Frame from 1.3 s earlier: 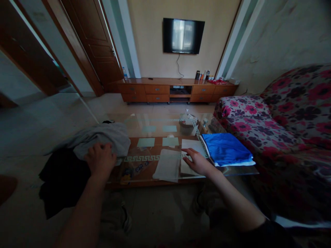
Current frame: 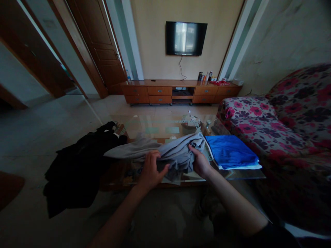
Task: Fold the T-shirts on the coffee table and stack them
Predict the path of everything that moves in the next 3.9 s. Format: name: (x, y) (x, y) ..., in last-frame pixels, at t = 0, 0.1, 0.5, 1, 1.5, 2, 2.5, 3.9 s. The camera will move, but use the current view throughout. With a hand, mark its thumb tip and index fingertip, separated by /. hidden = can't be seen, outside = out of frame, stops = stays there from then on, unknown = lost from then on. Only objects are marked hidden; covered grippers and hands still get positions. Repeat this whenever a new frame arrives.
grey T-shirt: (168, 153) (172, 155) (186, 157) (181, 169) (176, 165) (178, 163) (178, 164) (184, 182)
left hand: (167, 165)/(164, 158) (169, 169)/(164, 158) (169, 168)/(169, 156) (167, 160)/(162, 153) (165, 158)/(158, 151) (162, 156)/(158, 150) (156, 154)/(153, 149) (170, 171)/(170, 153)
right hand: (188, 147)/(183, 146) (192, 145)/(184, 146) (202, 143)/(190, 145) (188, 155)/(183, 148) (187, 154)/(189, 152) (205, 140)/(205, 145) (208, 140)/(207, 136) (199, 170)/(194, 160)

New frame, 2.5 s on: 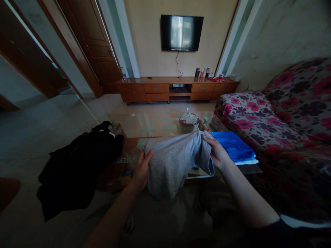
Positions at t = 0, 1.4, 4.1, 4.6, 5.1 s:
grey T-shirt: (173, 162) (180, 180) (183, 170) (186, 168) (175, 161)
left hand: (152, 152)/(149, 147) (166, 169)/(167, 151) (150, 158)/(159, 147) (142, 144)/(142, 141) (139, 143)/(140, 142)
right hand: (205, 136)/(204, 133) (195, 167)/(190, 158) unknown

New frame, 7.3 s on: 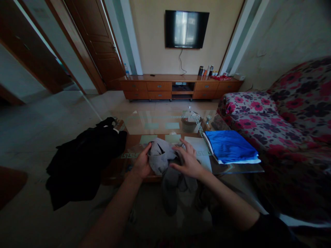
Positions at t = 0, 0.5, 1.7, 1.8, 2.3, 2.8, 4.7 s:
grey T-shirt: (171, 169) (175, 166) (176, 183) (175, 188) (170, 219) (190, 235) (159, 160)
left hand: (155, 143)/(163, 143) (159, 150)/(161, 147) (133, 159)/(134, 161) (123, 159)/(125, 158) (78, 164)/(88, 166) (70, 143)/(89, 141) unknown
right hand: (174, 164)/(176, 147) (191, 140)/(189, 144) (224, 160)/(228, 160) (231, 160)/(231, 160) (307, 148)/(279, 145) outside/(322, 198) outside

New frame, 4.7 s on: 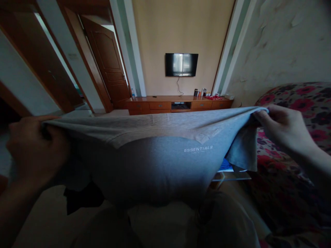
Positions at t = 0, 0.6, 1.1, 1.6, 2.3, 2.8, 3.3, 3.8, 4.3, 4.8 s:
grey T-shirt: (160, 157) (166, 158) (167, 165) (167, 163) (166, 161) (165, 162) (164, 162) (165, 161) stops
right hand: (256, 113)/(255, 118) (203, 124)/(205, 127) (188, 139)/(191, 138) (181, 140)/(181, 136) (180, 143)/(180, 139) (184, 157)/(184, 153) (180, 164)/(179, 161) (179, 166)/(178, 163) (179, 166)/(178, 163) (179, 168)/(179, 166)

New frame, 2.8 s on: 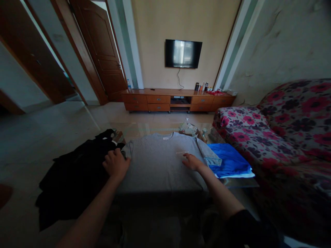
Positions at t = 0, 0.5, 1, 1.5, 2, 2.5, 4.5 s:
left hand: (129, 156)/(120, 151) (114, 153)/(111, 152) (120, 150)/(117, 152) (146, 156)/(144, 154) (143, 160)/(143, 154) (139, 159)/(135, 153) (135, 174)/(131, 163)
right hand: (184, 162)/(184, 155) (180, 171)/(179, 166) (178, 174)/(177, 168) (178, 174)/(177, 169) (179, 175)/(178, 172) (178, 176)/(178, 173) unknown

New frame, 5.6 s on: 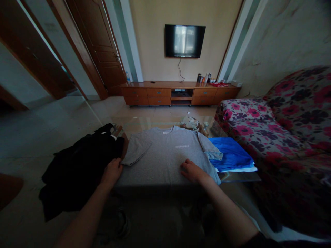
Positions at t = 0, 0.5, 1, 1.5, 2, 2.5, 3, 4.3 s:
left hand: (121, 165)/(123, 164) (119, 165)/(123, 162) (128, 172)/(130, 167) (136, 174)/(138, 167) (136, 174)/(138, 167) (136, 175)/(137, 167) (136, 175)/(137, 167) (141, 163)/(142, 154)
right hand: (182, 172)/(181, 168) (182, 173)/(181, 169) (211, 153)/(210, 145) (215, 144)/(220, 144) (194, 149)/(192, 142) (192, 154)/(193, 153) (183, 152)/(184, 148) (209, 161)/(209, 157)

